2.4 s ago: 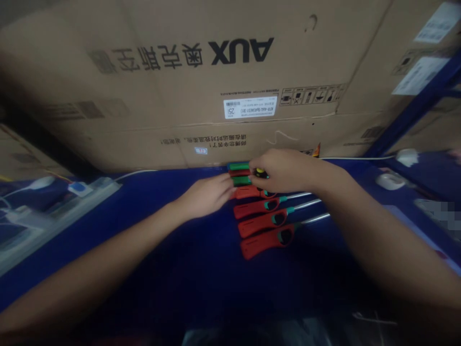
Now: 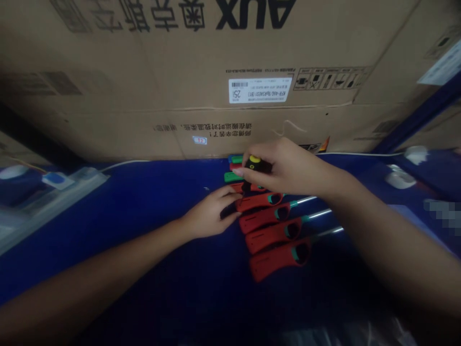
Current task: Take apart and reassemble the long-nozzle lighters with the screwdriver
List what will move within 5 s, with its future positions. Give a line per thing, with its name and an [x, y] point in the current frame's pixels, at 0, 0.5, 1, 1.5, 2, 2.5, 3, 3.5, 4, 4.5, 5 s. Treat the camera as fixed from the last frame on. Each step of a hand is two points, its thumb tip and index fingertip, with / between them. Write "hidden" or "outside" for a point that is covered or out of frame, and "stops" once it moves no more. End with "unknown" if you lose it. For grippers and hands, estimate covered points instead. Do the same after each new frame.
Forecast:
black and yellow screwdriver: [256, 165] [259, 166] [258, 167] [244, 163] [243, 168] [242, 173] [240, 175] [245, 170] stops
right hand: [237, 175]/[249, 175] [240, 173]/[249, 174] [241, 173]/[251, 174] [225, 164]/[249, 168] [235, 171]/[233, 161] [235, 175]/[240, 169] [232, 177]/[234, 169] [237, 172]/[242, 163] [236, 178]/[237, 164] [238, 175]/[243, 169] [240, 176]/[241, 170]

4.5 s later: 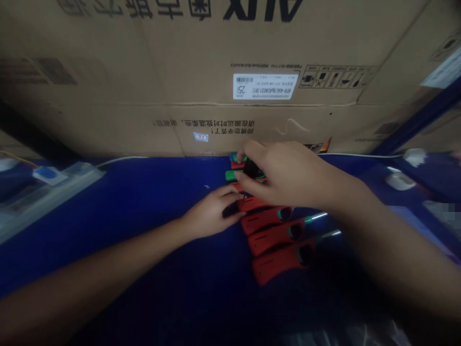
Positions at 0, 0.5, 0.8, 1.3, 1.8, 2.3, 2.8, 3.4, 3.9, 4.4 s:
black and yellow screwdriver: [251, 169] [249, 167] [249, 174] [251, 171] [247, 168] [247, 171] [250, 174] [253, 170] [313, 138] [274, 187]
left hand: [246, 213]/[250, 202] [244, 212]/[244, 204] [244, 213]/[243, 205] [244, 213]/[241, 206] [244, 212]/[242, 206] [244, 213]/[243, 205] [245, 213]/[243, 205] [245, 213]/[241, 205] [245, 210]/[242, 206] [244, 201]/[243, 202]
right hand: [243, 173]/[247, 167] [245, 174]/[245, 168] [242, 182]/[239, 175] [242, 175]/[244, 172] [240, 173]/[241, 162] [240, 177]/[242, 168] [239, 180]/[243, 172] [244, 178]/[243, 171] [287, 139]/[291, 146] [276, 190]/[270, 188]

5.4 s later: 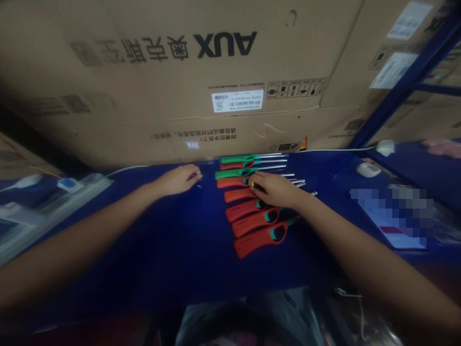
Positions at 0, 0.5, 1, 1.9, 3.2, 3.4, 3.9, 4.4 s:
black and yellow screwdriver: [253, 185] [278, 182] [284, 201] [311, 166] [254, 178] [250, 187] [253, 191] [219, 136]
bunch of red long-nozzle lighters: [252, 216] [252, 216] [255, 215] [270, 161] [231, 171] [220, 169] stops
red long-nozzle lighter: [234, 183] [234, 183] [240, 181] hidden [244, 243] stops
green long-nozzle lighter: [234, 174] [234, 174] [237, 173] hidden [237, 225] stops
red long-nozzle lighter: [236, 166] [236, 166] [239, 166] hidden [246, 206] [242, 210] stops
green long-nozzle lighter: [238, 160] [238, 160] [243, 158] hidden [241, 197] [238, 196] [240, 197] [246, 197]
left hand: [202, 176]/[199, 180] [199, 180]/[198, 181] [239, 177]/[235, 160] unknown
right hand: [254, 188]/[253, 189] [270, 204]/[261, 176] [296, 215]/[274, 193] [301, 176]/[293, 167] [244, 185]/[246, 182] [242, 195]/[243, 191] [246, 196]/[241, 192] [204, 140]/[210, 136]

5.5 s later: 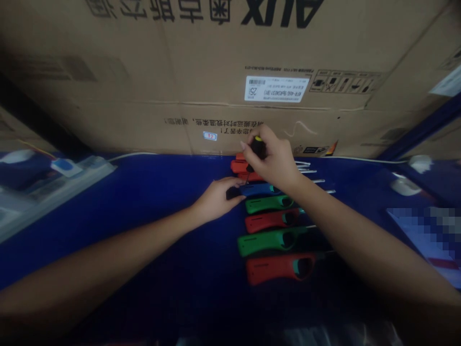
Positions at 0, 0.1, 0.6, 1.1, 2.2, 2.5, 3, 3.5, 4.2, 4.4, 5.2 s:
right hand: [244, 147]/[247, 146] [243, 147]/[246, 146] [248, 152]/[246, 148] [243, 153]/[246, 151] [242, 154]/[249, 150] [246, 154]/[247, 149] [247, 153]/[249, 148] [244, 158]/[247, 154] [252, 155]/[253, 151] stops

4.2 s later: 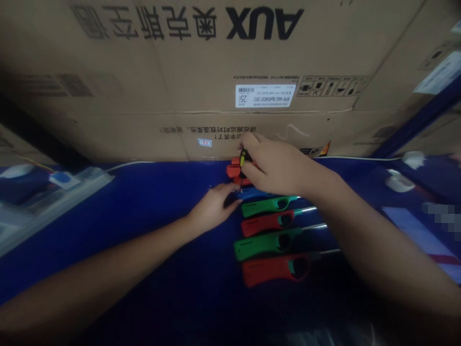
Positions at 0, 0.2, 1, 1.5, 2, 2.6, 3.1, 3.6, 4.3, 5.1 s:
black and yellow screwdriver: [244, 160] [248, 159] [248, 157] [246, 156] [272, 152] [274, 155] [275, 156] [275, 156] [275, 156] [271, 161]
blue long-nozzle lighter: [256, 193] [257, 192] [259, 193] [261, 193] [265, 193] stops
left hand: [239, 200]/[243, 193] [239, 200]/[242, 194] [240, 200]/[242, 195] [241, 200]/[241, 195] [241, 195]/[242, 195] [244, 196]/[241, 197] [247, 195]/[243, 195] [247, 195]/[240, 194] [248, 196]/[239, 194] [214, 183]/[210, 186]
right hand: [243, 160]/[245, 156] [242, 159]/[245, 155] [241, 161]/[244, 155] [241, 160]/[242, 152] [263, 157]/[269, 161] [266, 159]/[273, 164] stops

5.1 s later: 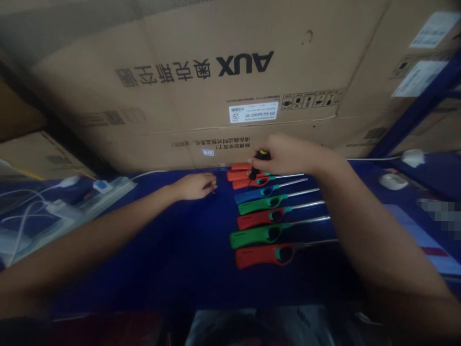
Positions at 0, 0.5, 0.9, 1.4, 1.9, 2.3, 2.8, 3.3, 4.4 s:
black and yellow screwdriver: [256, 165] [252, 169] [252, 170] [253, 170] [252, 172] [237, 180] [244, 175] [240, 174] [239, 176]
left hand: [216, 186]/[212, 189] [219, 191]/[216, 189] [242, 212]/[249, 201] [246, 213]/[248, 200] [247, 213]/[251, 201] [247, 214]/[249, 206] [245, 213]/[250, 203] stops

